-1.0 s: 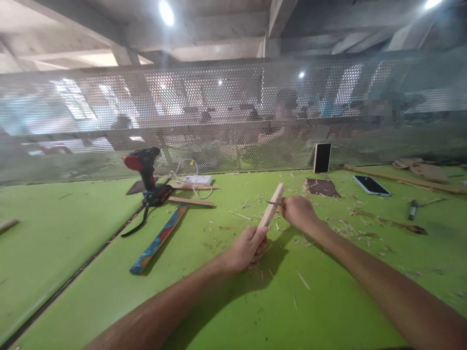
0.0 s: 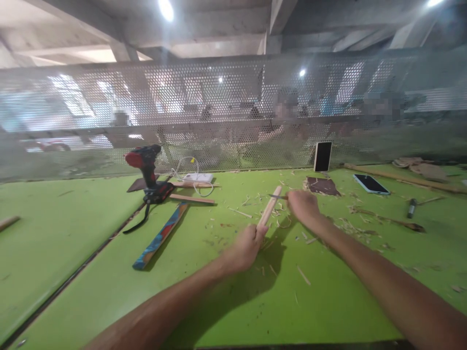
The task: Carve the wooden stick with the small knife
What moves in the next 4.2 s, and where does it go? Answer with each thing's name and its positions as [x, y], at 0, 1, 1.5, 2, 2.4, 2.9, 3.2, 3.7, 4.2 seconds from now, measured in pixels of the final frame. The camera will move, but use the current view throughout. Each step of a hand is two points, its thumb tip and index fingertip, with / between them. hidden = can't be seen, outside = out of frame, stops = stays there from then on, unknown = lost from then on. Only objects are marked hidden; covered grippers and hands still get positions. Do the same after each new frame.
flat pale wooden stick: [266, 217] [262, 213] [261, 212] [266, 224] [259, 214] [258, 212] [258, 212] [258, 213] [261, 214]
small carving knife: [285, 197] [275, 209] [271, 212] [287, 196] [289, 194] [269, 211] [270, 210] [273, 208] [282, 199]
left hand: [267, 226]/[263, 241] [268, 225]/[259, 229] [263, 222]/[259, 228] [271, 232]/[262, 238] [263, 219]/[260, 229] stops
right hand: [293, 200]/[289, 205] [278, 209]/[277, 217] [278, 211]/[274, 216] [286, 202]/[285, 207] [289, 200]/[285, 206] [277, 212]/[274, 217] unknown

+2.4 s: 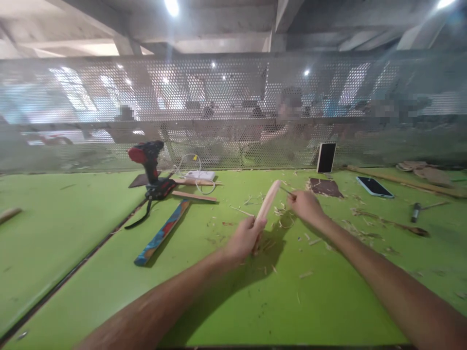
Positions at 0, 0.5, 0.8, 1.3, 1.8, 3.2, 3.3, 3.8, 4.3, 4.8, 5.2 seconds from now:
flat pale wooden stick: [263, 214] [261, 211] [261, 212] [261, 213] [264, 214] [263, 214] [263, 214] [259, 222] [261, 225] [264, 213] [262, 210]
small carving knife: [292, 194] [272, 211] [273, 210] [275, 208] [285, 199] [296, 195] [296, 194] [288, 198] [282, 201] [278, 203] [271, 214]
left hand: [266, 219]/[263, 229] [266, 222]/[261, 227] [265, 222]/[260, 228] [266, 223]/[260, 228] [266, 226]/[261, 230] [266, 221]/[258, 225] [266, 219]/[259, 224] [262, 216]/[263, 225] [265, 228]/[270, 218] [264, 222]/[264, 205] [264, 217]/[265, 203]
right hand: [292, 200]/[288, 206] [279, 212]/[276, 217] unknown

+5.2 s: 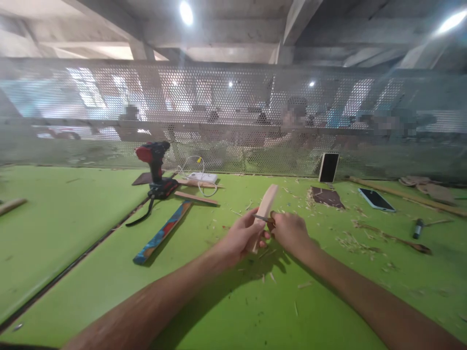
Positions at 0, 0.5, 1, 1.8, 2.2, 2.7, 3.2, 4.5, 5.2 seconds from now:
flat pale wooden stick: [262, 216] [260, 216] [261, 218] [267, 224] [260, 219] [259, 220] [259, 220] [256, 220] [264, 229]
small carving knife: [271, 221] [271, 216] [272, 214] [287, 202] [269, 221] [270, 218] [274, 214] [269, 219] [292, 203]
left hand: [264, 223]/[266, 210] [263, 224]/[261, 208] [262, 226]/[259, 209] [269, 233]/[266, 216] [264, 226]/[264, 214] [263, 228]/[261, 212] [262, 230]/[258, 211] [258, 230]/[257, 215] [264, 238]/[264, 219]
right hand: [274, 223]/[271, 227] [277, 215]/[273, 219] [276, 215]/[273, 218] [291, 204]/[287, 209] [274, 224]/[270, 228] [278, 219]/[273, 223] [275, 214]/[274, 218] [270, 224]/[269, 225] [287, 208]/[287, 214]

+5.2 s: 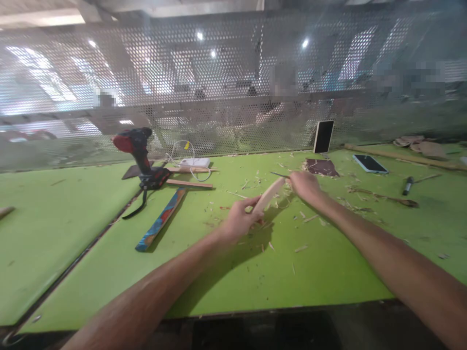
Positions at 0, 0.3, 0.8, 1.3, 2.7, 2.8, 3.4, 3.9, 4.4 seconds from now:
flat pale wooden stick: [260, 205] [263, 199] [256, 196] [255, 197] [250, 194] [249, 194] [242, 196] [237, 196] [232, 193]
small carving knife: [287, 177] [289, 173] [296, 168] [287, 174] [286, 176] [286, 177] [287, 171] [268, 189] [267, 185]
left hand: [261, 213]/[260, 196] [262, 211]/[261, 193] [255, 205]/[255, 194] [255, 204]/[257, 198] [251, 193]/[259, 205] [251, 192]/[258, 205] [247, 188]/[254, 202] [252, 190]/[252, 202] [258, 197]/[257, 200]
right hand: [283, 183]/[284, 188] [286, 180]/[286, 185] [285, 170]/[288, 181] [284, 177]/[281, 178] [281, 177]/[281, 185] [281, 177]/[281, 185] [282, 174]/[281, 178] [260, 195]/[262, 205] [262, 194]/[262, 198]

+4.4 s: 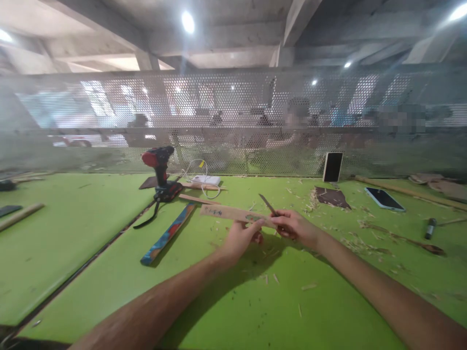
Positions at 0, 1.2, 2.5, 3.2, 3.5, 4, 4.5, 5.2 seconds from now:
flat pale wooden stick: [239, 215] [249, 225] [256, 236] [255, 225] [253, 230] [252, 228] stops
small carving knife: [274, 211] [273, 203] [283, 211] [271, 218] [268, 220] stops
left hand: [264, 222]/[263, 225] [251, 209]/[255, 220] [239, 206]/[265, 233] [268, 221]/[261, 220] [270, 222]/[261, 224] [269, 220]/[261, 224] [268, 219]/[261, 223] [265, 218]/[257, 224]
right hand: [269, 219]/[269, 224] [276, 206]/[269, 208] [283, 215]/[275, 209] [274, 222]/[267, 220] stops

